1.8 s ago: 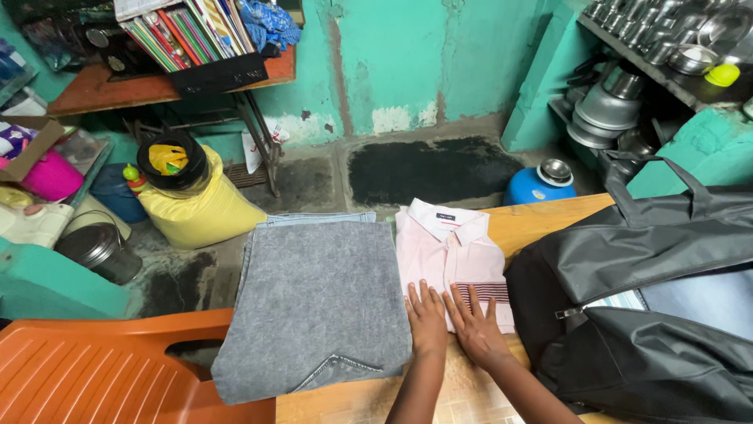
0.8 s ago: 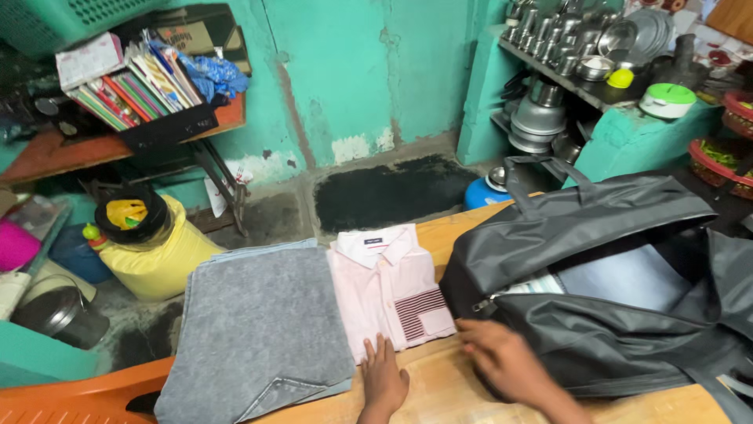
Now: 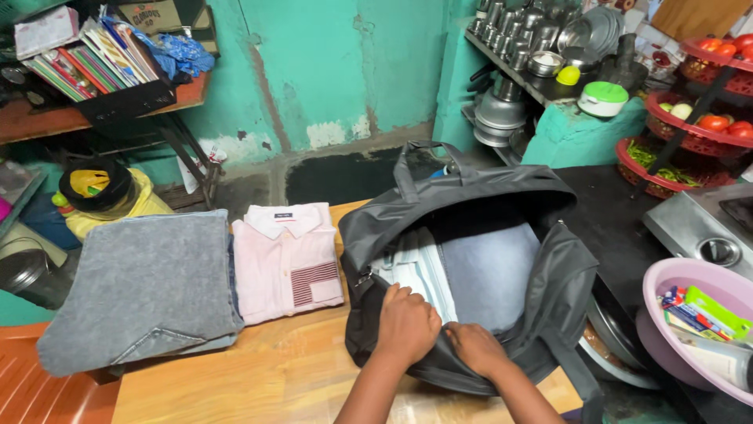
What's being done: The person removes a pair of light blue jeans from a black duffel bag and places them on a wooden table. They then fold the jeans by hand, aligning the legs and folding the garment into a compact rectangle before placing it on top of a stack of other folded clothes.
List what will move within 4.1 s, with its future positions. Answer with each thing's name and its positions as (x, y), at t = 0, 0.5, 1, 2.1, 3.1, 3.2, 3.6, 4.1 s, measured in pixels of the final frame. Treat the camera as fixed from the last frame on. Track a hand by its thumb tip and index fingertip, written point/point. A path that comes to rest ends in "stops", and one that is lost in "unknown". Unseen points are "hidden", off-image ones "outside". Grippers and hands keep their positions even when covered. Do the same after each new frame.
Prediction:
light blue jeans: (488, 277) (488, 277) (488, 277) (518, 280) (532, 251) (533, 249) (542, 247) (537, 260)
black duffel bag: (468, 280) (483, 286) (480, 285) (492, 286) (502, 280) (502, 279) (501, 273) (501, 273)
left hand: (435, 309)/(426, 313) (473, 322)/(459, 328) (475, 320)/(463, 323) (486, 321)/(476, 322) (480, 314)/(479, 267) (479, 311)/(479, 265) (523, 296)/(530, 259) (506, 297)/(508, 273)
right hand: (448, 333)/(449, 333) (480, 349)/(479, 345) (519, 334)/(534, 320) (544, 303)/(538, 303) (574, 250)/(540, 246) (570, 250)/(538, 250) (558, 278)/(546, 281) (588, 276)/(569, 277)

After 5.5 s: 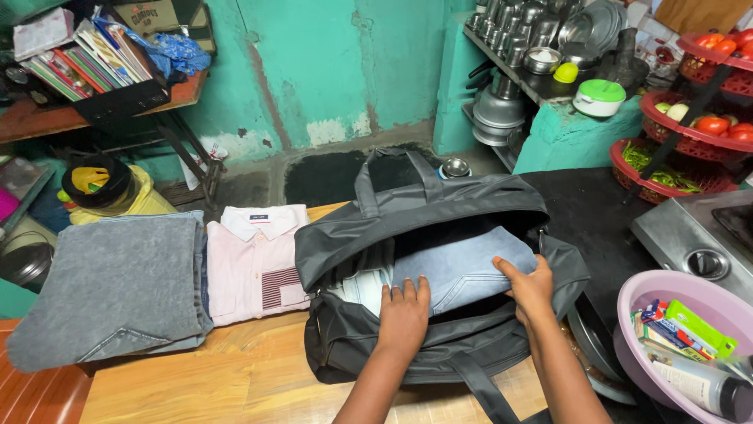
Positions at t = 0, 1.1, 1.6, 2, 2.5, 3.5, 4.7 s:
light blue jeans: (462, 270) (483, 282) (407, 293) (214, 326) (174, 364) (232, 365) (195, 384)
left hand: (418, 304)/(420, 275) (386, 344)/(411, 311) (207, 367)/(291, 303) (129, 367)/(158, 326) (108, 378)/(107, 346) (199, 390)/(170, 379) (205, 401)/(208, 350)
right hand: (496, 258)/(512, 255) (563, 297)/(578, 258) (526, 385)/(544, 305) (304, 394)/(322, 358) (222, 378)/(261, 317) (284, 391)/(291, 341) (213, 372)/(252, 336)

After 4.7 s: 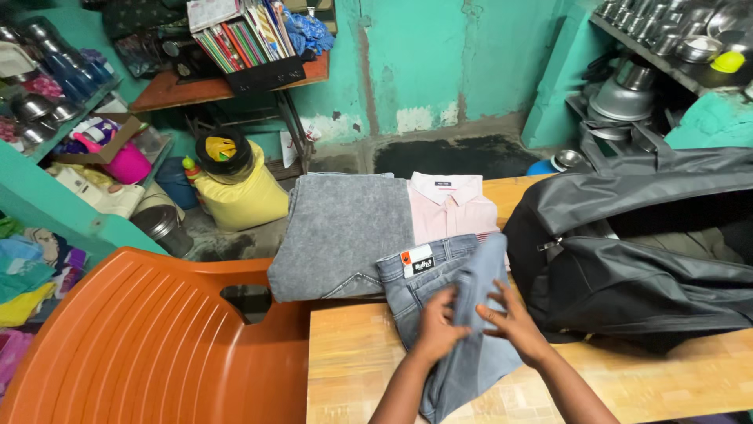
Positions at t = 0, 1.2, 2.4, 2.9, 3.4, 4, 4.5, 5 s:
light blue jeans: (453, 318) (496, 330) (423, 305) (421, 305) (413, 308) (406, 309) (409, 306) (412, 306)
left hand: (471, 333)/(463, 289) (457, 310)/(438, 307) (336, 335)/(308, 331) (352, 333)/(329, 327) (375, 310)/(362, 288) (353, 310)/(356, 297) (349, 309)/(346, 294) (412, 304)/(407, 293)
right hand: (482, 307)/(496, 281) (559, 328)/(557, 304) (476, 355)/(468, 317) (480, 353)/(466, 317) (433, 326)/(434, 309) (503, 299)/(498, 299) (508, 312)/(493, 297) (495, 315)/(481, 308)

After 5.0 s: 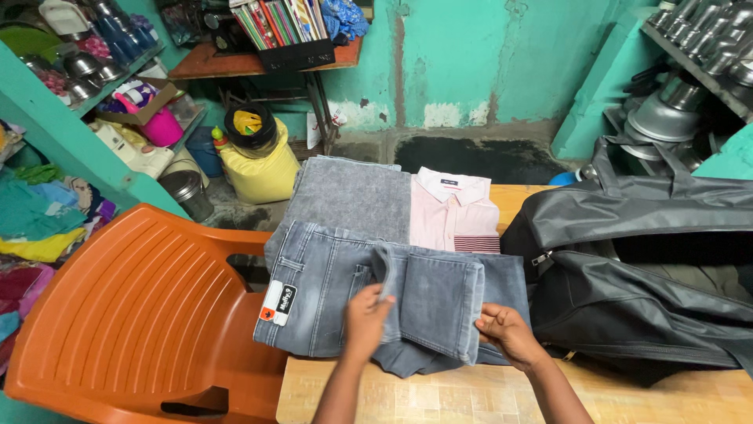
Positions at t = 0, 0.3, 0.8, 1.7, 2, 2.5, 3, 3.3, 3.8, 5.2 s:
left hand: (393, 297)/(391, 285) (449, 331)/(447, 311) (416, 335)/(413, 324) (285, 326)/(287, 321) (307, 329)/(306, 322) (332, 336)/(334, 337) (333, 346)/(338, 341) (339, 347)/(341, 346) (344, 357)/(332, 319) (330, 352)/(335, 316)
right hand: (476, 320)/(464, 311) (465, 323)/(453, 313) (478, 329)/(478, 319) (476, 330)/(480, 327) (476, 331)/(482, 327) (468, 332)/(506, 320) (370, 347)/(370, 329) (340, 358)/(340, 348) (344, 338)/(349, 344) (357, 352)/(350, 345)

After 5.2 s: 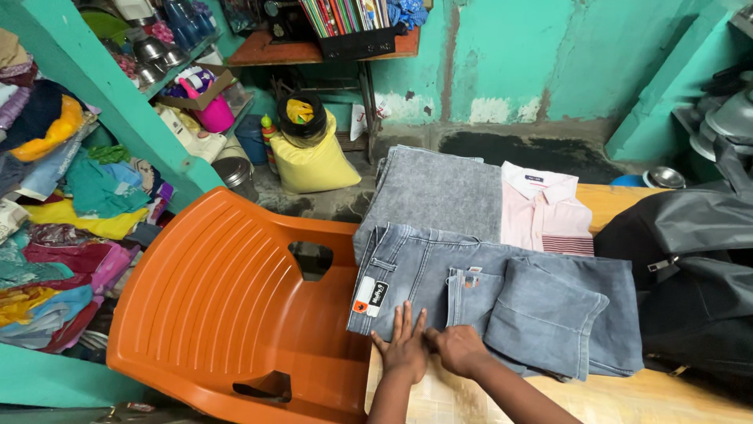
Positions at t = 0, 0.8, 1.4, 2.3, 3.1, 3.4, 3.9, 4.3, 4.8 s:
left hand: (420, 345)/(423, 309) (433, 348)/(424, 313) (429, 352)/(422, 314) (429, 352)/(423, 313) (428, 350)/(422, 312) (428, 350)/(423, 312) (428, 350)/(421, 312) (428, 350)/(421, 312) (465, 317)/(457, 302)
right hand: (444, 347)/(435, 339) (557, 323)/(556, 330) (450, 289)/(439, 241) (475, 303)/(479, 305) (459, 285)/(464, 284) (468, 301)/(473, 300) (440, 292)/(446, 272) (440, 297)/(445, 293) (460, 292)/(464, 298)

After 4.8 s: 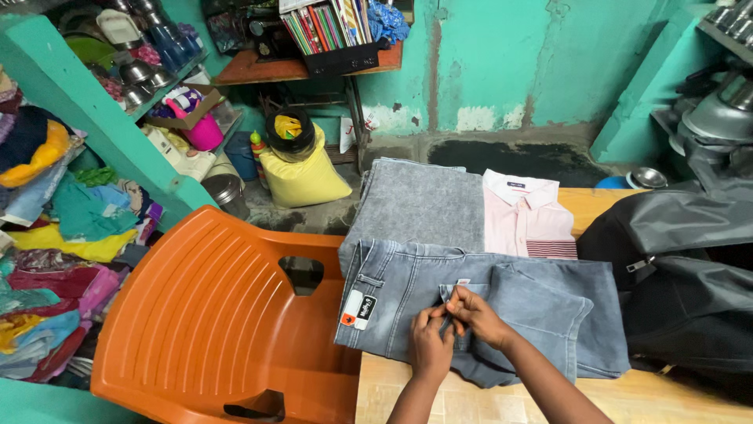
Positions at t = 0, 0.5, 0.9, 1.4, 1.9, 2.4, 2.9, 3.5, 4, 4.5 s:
light blue jeans: (482, 313) (479, 312) (473, 312) (469, 312) (478, 310) (474, 312) (463, 315) (475, 314) (473, 311) (482, 312)
left hand: (454, 327)/(444, 312) (434, 320)/(429, 320) (417, 310)/(409, 313) (424, 322)/(409, 313) (327, 317)/(320, 315) (354, 328)/(344, 320) (491, 358)/(477, 319) (425, 302)/(435, 293) (404, 316)/(370, 302) (362, 313)/(338, 303)
right hand: (447, 302)/(452, 308) (453, 309)/(462, 316) (523, 307)/(531, 315) (539, 326)/(547, 331) (409, 340)/(397, 293) (571, 291)/(591, 290) (549, 337)/(548, 341) (508, 331)/(496, 322) (509, 339)/(510, 335) (534, 349)/(539, 336)

